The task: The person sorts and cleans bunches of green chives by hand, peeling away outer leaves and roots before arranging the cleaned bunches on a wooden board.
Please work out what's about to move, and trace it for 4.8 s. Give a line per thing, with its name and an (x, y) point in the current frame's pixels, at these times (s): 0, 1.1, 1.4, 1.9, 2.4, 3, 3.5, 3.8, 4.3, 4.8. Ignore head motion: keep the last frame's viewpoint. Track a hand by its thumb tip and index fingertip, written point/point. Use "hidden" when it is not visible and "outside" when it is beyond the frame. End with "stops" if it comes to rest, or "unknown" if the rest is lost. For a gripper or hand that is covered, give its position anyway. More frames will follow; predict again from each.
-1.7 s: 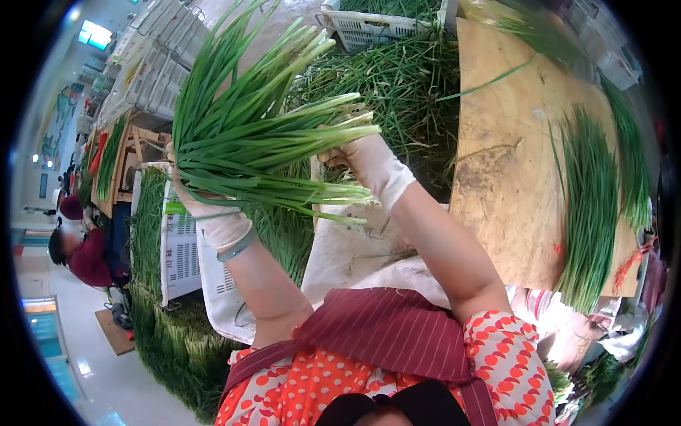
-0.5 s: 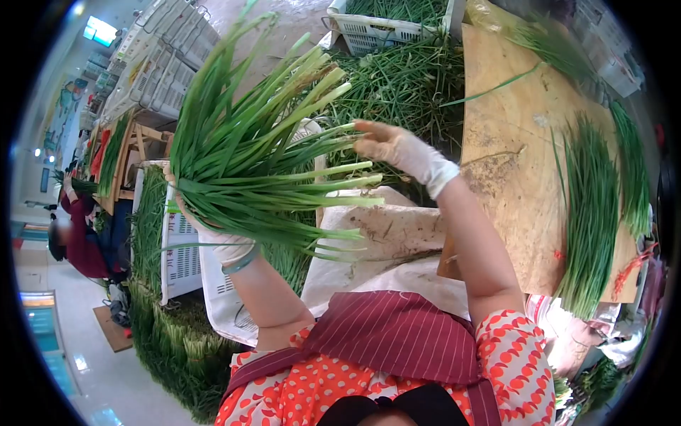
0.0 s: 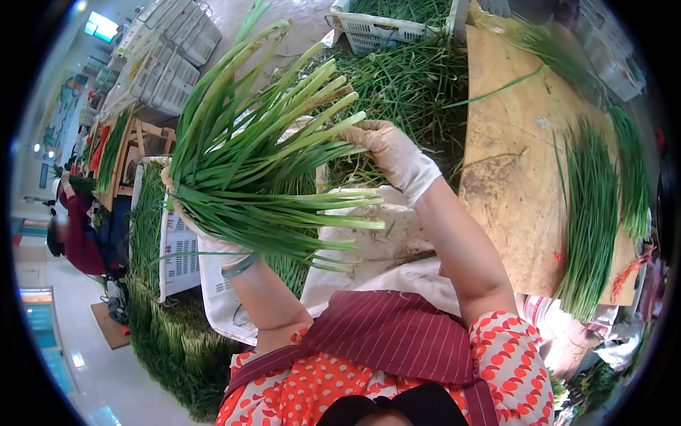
bunch of green chives: (255, 158) (253, 165) (253, 164) (252, 163) (244, 165) (239, 167) (240, 164) (238, 164) (252, 127) (277, 114)
left hand: (171, 189)/(176, 163) (164, 198)/(172, 172) (162, 187)/(172, 162) (165, 183)/(174, 158) (162, 187)/(170, 162) (164, 187)/(171, 163) (162, 187)/(168, 163) (163, 182)/(168, 158) (171, 147)/(191, 122) (202, 133)/(207, 118)
right hand: (343, 127)/(333, 133) (390, 110)/(389, 108) (382, 125)/(380, 125) (343, 148)/(332, 143) (339, 165)/(322, 152) (433, 123)/(431, 114) (344, 164)/(338, 156) (342, 170)/(328, 159) (433, 135)/(432, 121) (360, 151)/(359, 108)

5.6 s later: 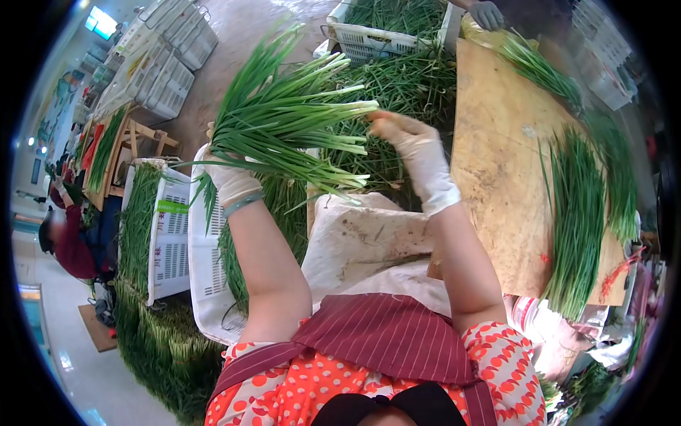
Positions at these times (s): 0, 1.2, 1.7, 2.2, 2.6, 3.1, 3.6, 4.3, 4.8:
bunch of green chives: (282, 117) (275, 135) (273, 138) (272, 130) (261, 139) (263, 138) (260, 137) (260, 136) (265, 133)
left hand: (215, 130)/(227, 124) (198, 148)/(201, 137) (189, 158)/(187, 138) (189, 151)/(190, 132) (177, 160)/(178, 147) (180, 156)/(183, 144) (181, 159)/(180, 147) (177, 157)/(181, 146) (182, 157)/(183, 142)
right hand: (385, 116)/(378, 114) (346, 132)/(335, 125) (401, 104)/(392, 102) (325, 126)/(324, 135) (387, 128)/(379, 140) (357, 103)/(355, 101) (346, 114)/(341, 110) (308, 124)/(323, 114) (319, 113)/(323, 107)

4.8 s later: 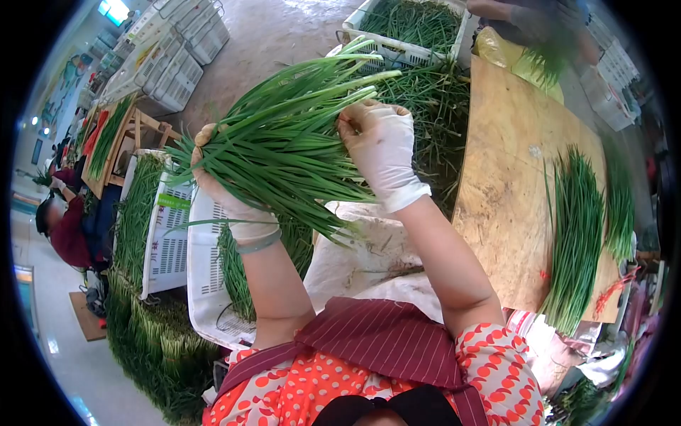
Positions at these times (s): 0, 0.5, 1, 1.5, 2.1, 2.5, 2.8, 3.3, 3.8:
bunch of green chives: (287, 136) (293, 141) (294, 139) (294, 150) (285, 153) (276, 154) (271, 165) stops
left hand: (198, 153)/(201, 138) (203, 156)/(205, 138) (209, 156)/(214, 141) (206, 160)/(206, 138) (195, 162)/(199, 139) (187, 168)/(194, 167) (199, 159)/(201, 152) (183, 168)/(189, 169) (211, 155)/(208, 152)
right hand: (343, 122)/(347, 116) (341, 133)/(357, 129) (317, 156)/(324, 157) (390, 138)/(397, 136) (417, 126)/(419, 104) (354, 173)/(352, 153) (357, 177)/(346, 177) (370, 137)/(367, 128) (328, 169)/(322, 172)

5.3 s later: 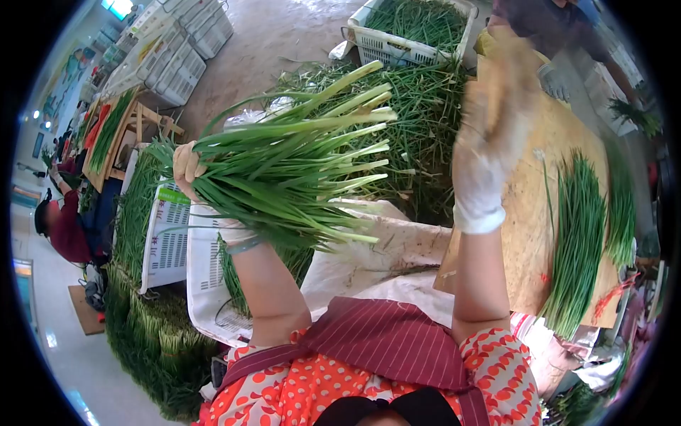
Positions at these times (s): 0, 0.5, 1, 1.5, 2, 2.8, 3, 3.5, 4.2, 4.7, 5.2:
bunch of green chives: (282, 165) (286, 158) (259, 144) (426, 69) (471, 186) (482, 160) (478, 149) (471, 99) (458, 95) (495, 147) (513, 195)
left hand: (181, 163)/(184, 173) (181, 140)/(184, 153) (167, 123)/(174, 121) outside (426, 138)/(432, 138) (466, 108)/(473, 111) (457, 100)/(468, 104) (352, 88)/(355, 87) (395, 118)/(397, 112) (489, 176)/(489, 180) (503, 212)/(498, 189)
right hand: (456, 92)/(471, 51) (395, 141)/(391, 119) (469, 185)/(500, 172) (589, 178)/(596, 158) (590, 216)/(597, 201) (495, 236)/(531, 197) (515, 217)/(531, 190) (515, 143)/(515, 128) (499, 135)/(500, 133) (511, 207)/(496, 207) (540, 243)/(542, 240)

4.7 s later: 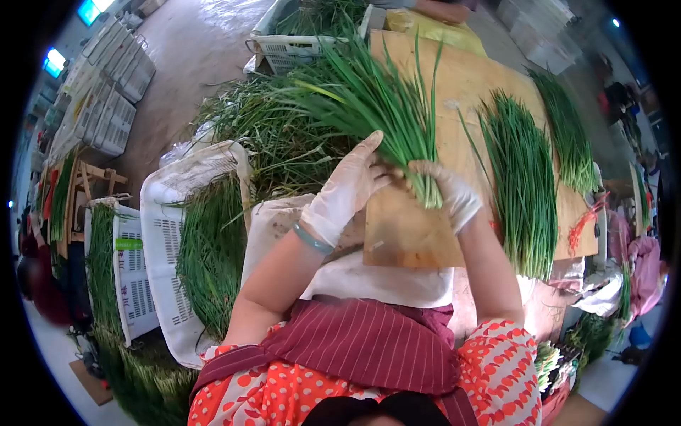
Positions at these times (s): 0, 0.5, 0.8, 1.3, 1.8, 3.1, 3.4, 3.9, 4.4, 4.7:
bunch of green chives: (378, 106) (418, 149) (417, 149) (411, 152) (412, 152) (411, 151) (408, 147) (415, 151) (428, 155) (430, 157)
left hand: (377, 137)/(386, 142) (410, 168)/(401, 148) (407, 172)/(399, 154) (383, 175)/(392, 167) (385, 174)/(393, 167) (386, 174)/(396, 170) (380, 172)/(392, 167) (387, 172)/(403, 166) (415, 220)/(420, 182) (424, 221)/(434, 187)
right hand: (412, 160)/(398, 165) (467, 189)/(472, 185) (445, 200)/(453, 186) (440, 206)/(452, 183) (411, 214)/(419, 199) (434, 260)/(431, 253) (427, 190)/(433, 177) (422, 213)/(433, 183) (432, 226)/(442, 194) (458, 208)/(464, 198)

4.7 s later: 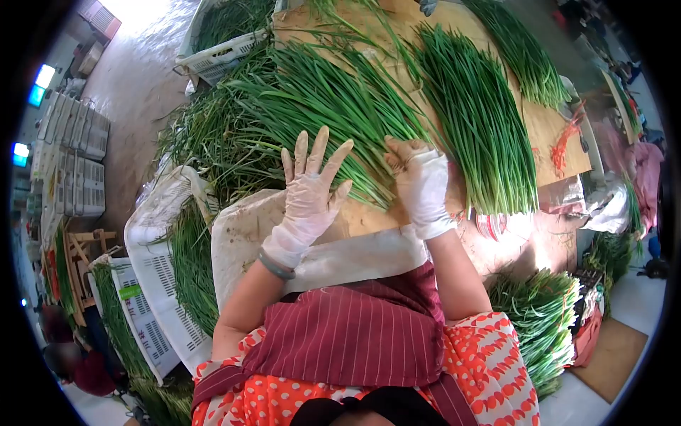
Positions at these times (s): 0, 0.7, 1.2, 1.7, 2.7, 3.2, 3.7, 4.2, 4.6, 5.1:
bunch of green chives: (335, 115) (332, 108) (335, 114) (330, 118) (314, 120) (311, 112) (315, 113) (310, 119) (300, 125) (303, 117)
left hand: (352, 184)/(349, 144) (356, 166)/(361, 138) (353, 162)/(350, 141) (345, 165)/(346, 139) (353, 174)/(352, 155) (352, 182)/(378, 153) (354, 181)/(374, 154) (356, 181)/(371, 153) (359, 179)/(371, 152) (355, 178)/(367, 147)
right hand: (388, 159)/(392, 145) (387, 139)/(390, 134) (401, 139)/(401, 137) (372, 157)/(382, 143) (342, 69)/(341, 69) (313, 6)/(312, 4) outside outside (270, 139)/(262, 139) (321, 60)/(339, 57)

